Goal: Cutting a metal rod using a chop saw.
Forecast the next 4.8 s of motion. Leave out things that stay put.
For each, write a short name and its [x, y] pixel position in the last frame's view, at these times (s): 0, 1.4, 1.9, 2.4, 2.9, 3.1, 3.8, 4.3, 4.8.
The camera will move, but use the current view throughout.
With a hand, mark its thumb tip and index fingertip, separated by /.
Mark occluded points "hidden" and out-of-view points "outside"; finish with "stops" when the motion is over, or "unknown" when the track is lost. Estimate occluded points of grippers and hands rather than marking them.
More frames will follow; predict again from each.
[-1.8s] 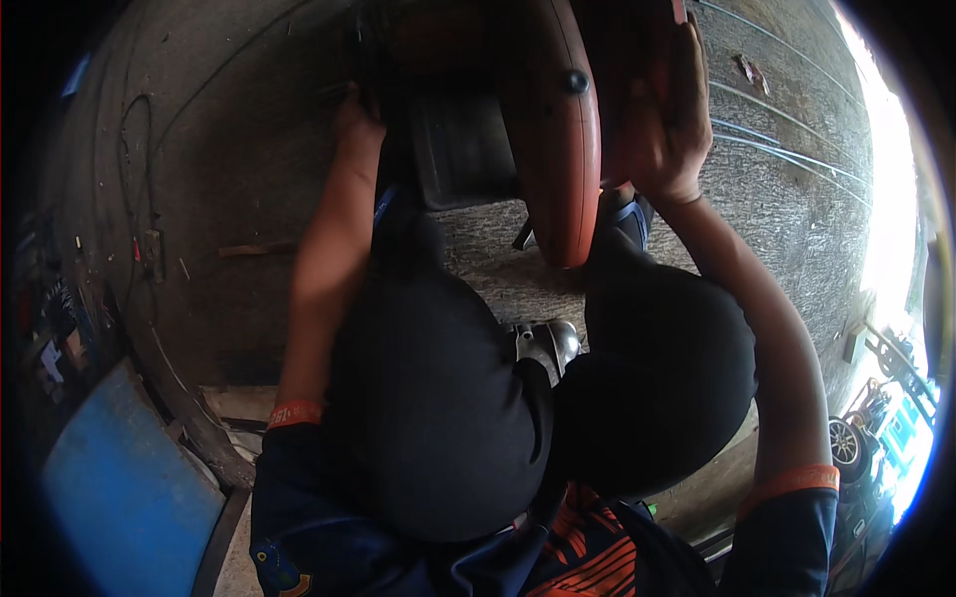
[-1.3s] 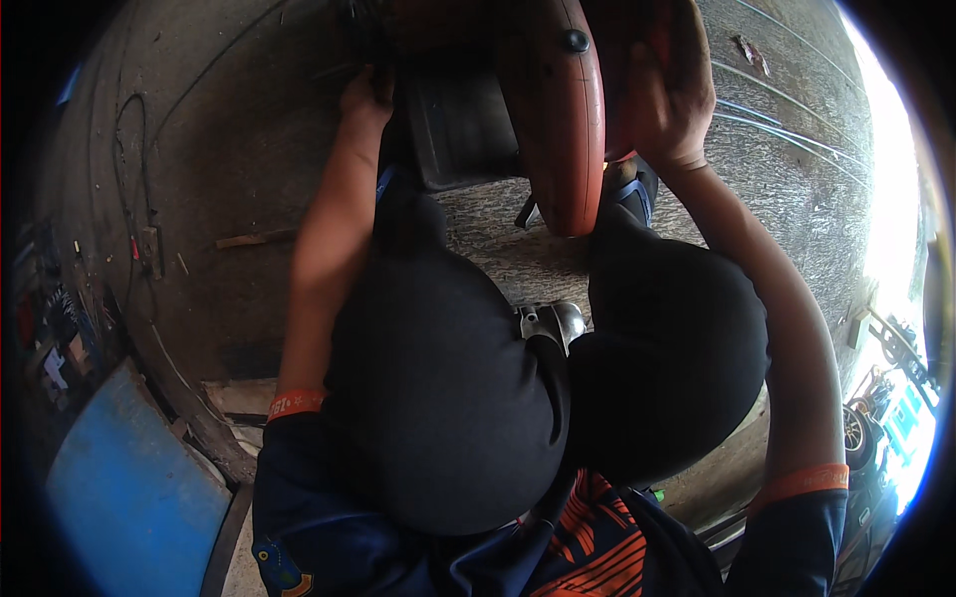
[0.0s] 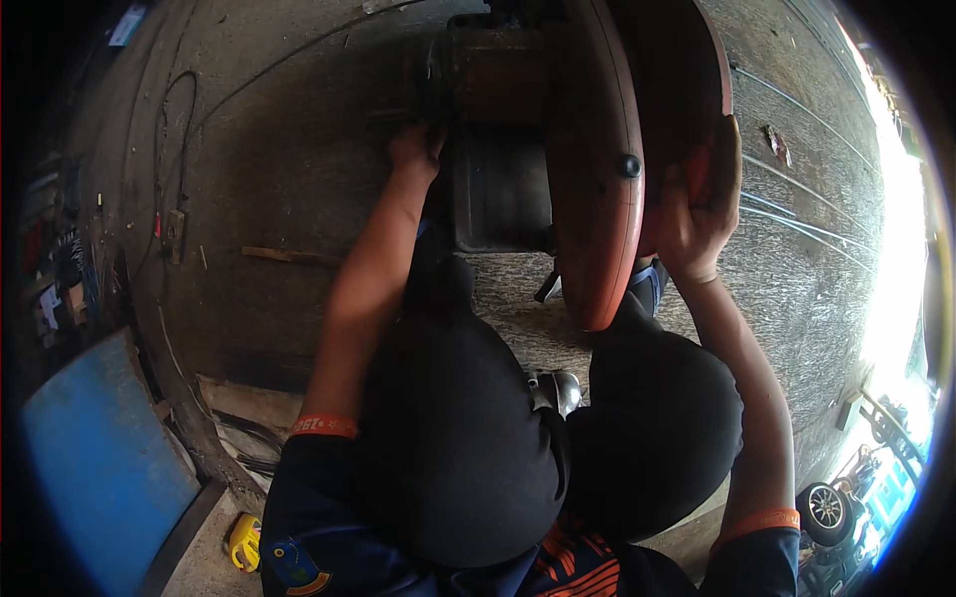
red chop saw: [597, 119] [682, 36] [682, 37] [677, 38] [678, 36] [679, 36] [617, 96] [611, 130] [613, 122]
bunch of long metal rods: [769, 170] [582, 115] [586, 116] [583, 115] [586, 116] [586, 116] [778, 172] [766, 171] [729, 154]
left hand: [425, 120]/[427, 113] [426, 118]/[415, 114] [426, 117]/[420, 115] [425, 116]/[417, 115] [426, 115]/[420, 116] [428, 115]/[422, 115] [422, 117]/[414, 114] [441, 123]/[440, 121] [428, 138]/[414, 132]
right hand: [675, 169]/[726, 119] outside outside outside outside outside [701, 126]/[735, 70] [685, 170]/[722, 118] [655, 172]/[702, 119]

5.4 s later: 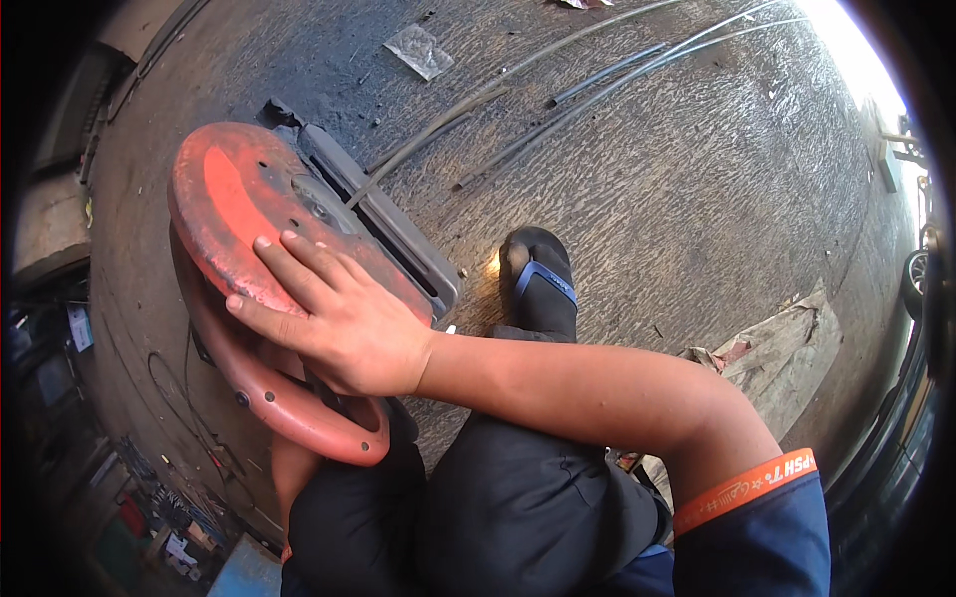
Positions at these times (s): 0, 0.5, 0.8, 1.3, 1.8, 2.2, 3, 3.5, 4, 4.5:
red chop saw: [276, 246] [257, 262] [275, 285] [309, 232] [283, 255] stops
metal vise crank handle: [436, 362] [436, 362] [436, 362] [436, 362] [444, 346] [443, 341] [440, 338] [437, 333] [439, 334] [448, 325]
left hand: [314, 287]/[304, 284] [295, 332]/[285, 331] [287, 383]/[279, 382] [206, 347]/[191, 316] [303, 341]/[299, 326] [296, 356]/[301, 347] unknown
right hand: [308, 346]/[240, 304] [312, 346]/[241, 302] [325, 325]/[240, 275] [360, 293]/[302, 226] [462, 352]/[466, 326] [454, 323]/[453, 317] [435, 328]/[439, 313] [434, 328]/[433, 322] [431, 332]/[440, 321] [435, 309]/[443, 308]

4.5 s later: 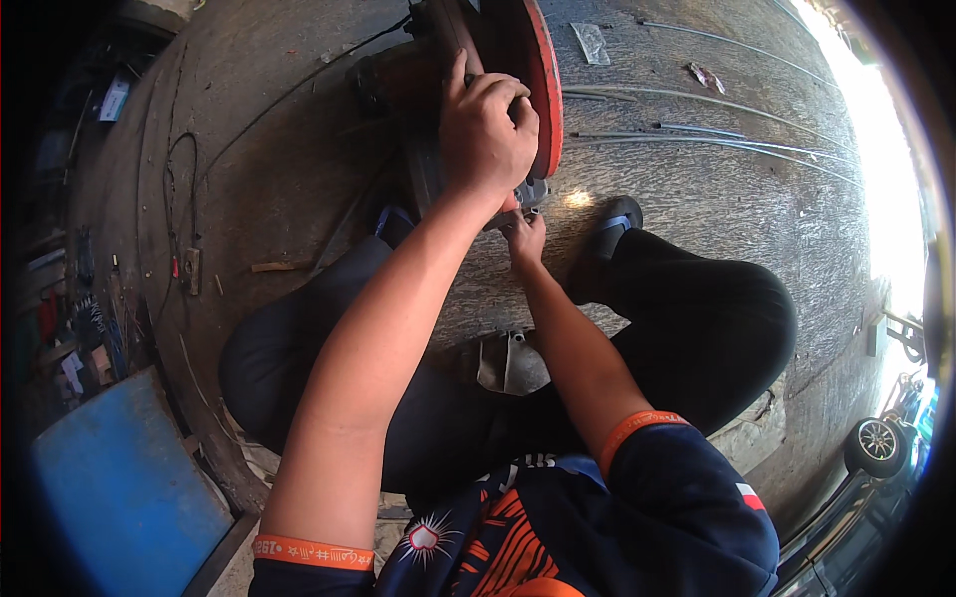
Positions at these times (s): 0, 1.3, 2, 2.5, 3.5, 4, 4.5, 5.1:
red chop saw: [488, 67] [475, 81] [475, 81] [475, 81] [477, 58] [489, 50] [497, 30] [474, 27]
metal vise crank handle: [515, 219] [516, 225] [505, 229] [495, 230] [497, 221] [499, 221] [507, 214] [500, 221]
left hand: [522, 99]/[520, 96] [470, 217]/[480, 211] [492, 221]/[492, 216] [482, 208]/[482, 204] [486, 30]/[453, 42] [487, 32]/[469, 36] outside [469, 19]/[442, 15]
right hand: [510, 203]/[511, 211] [539, 202]/[534, 208] [530, 205]/[520, 216] [527, 206]/[518, 214] [509, 210]/[496, 209] [507, 213]/[498, 211] [518, 218]/[519, 215] [596, 150]/[606, 143]

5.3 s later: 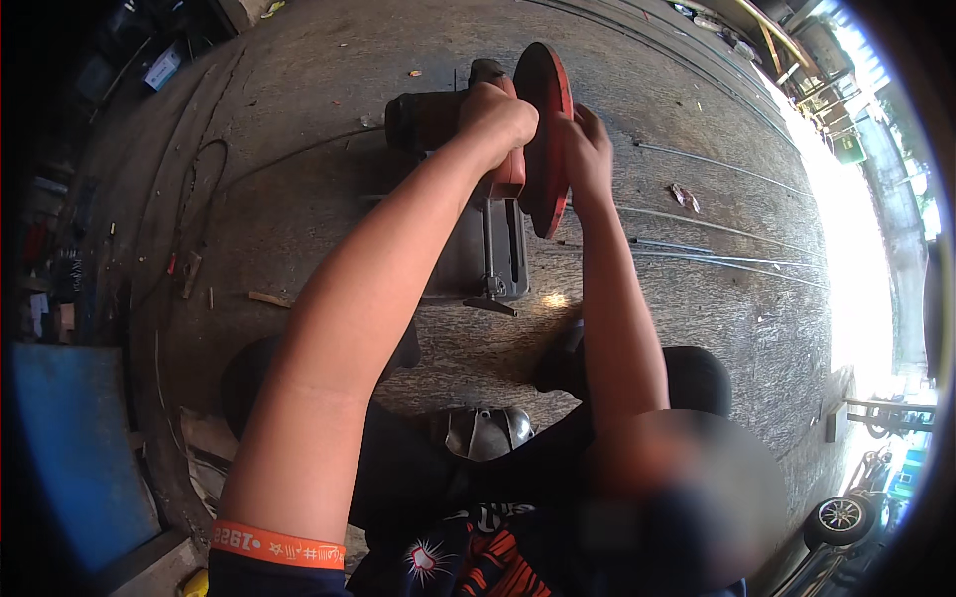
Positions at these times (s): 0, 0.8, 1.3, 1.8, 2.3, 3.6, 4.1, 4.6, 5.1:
red chop saw: [508, 134] [497, 141] [496, 145] [493, 153] [490, 159] [490, 172] stops
left hand: [513, 125]/[506, 115] [513, 148]/[504, 150] [515, 170]/[509, 179] [512, 194]/[509, 201] [509, 210]/[498, 206] [507, 241]/[492, 212] [507, 243]/[493, 215] [508, 247]/[491, 221] [507, 251]/[489, 225]
right hand: [572, 127]/[582, 112] [537, 144]/[562, 120] [536, 159]/[563, 134] [532, 174]/[559, 151] [531, 189]/[559, 163] [529, 213]/[558, 187] [529, 216]/[558, 190] stops

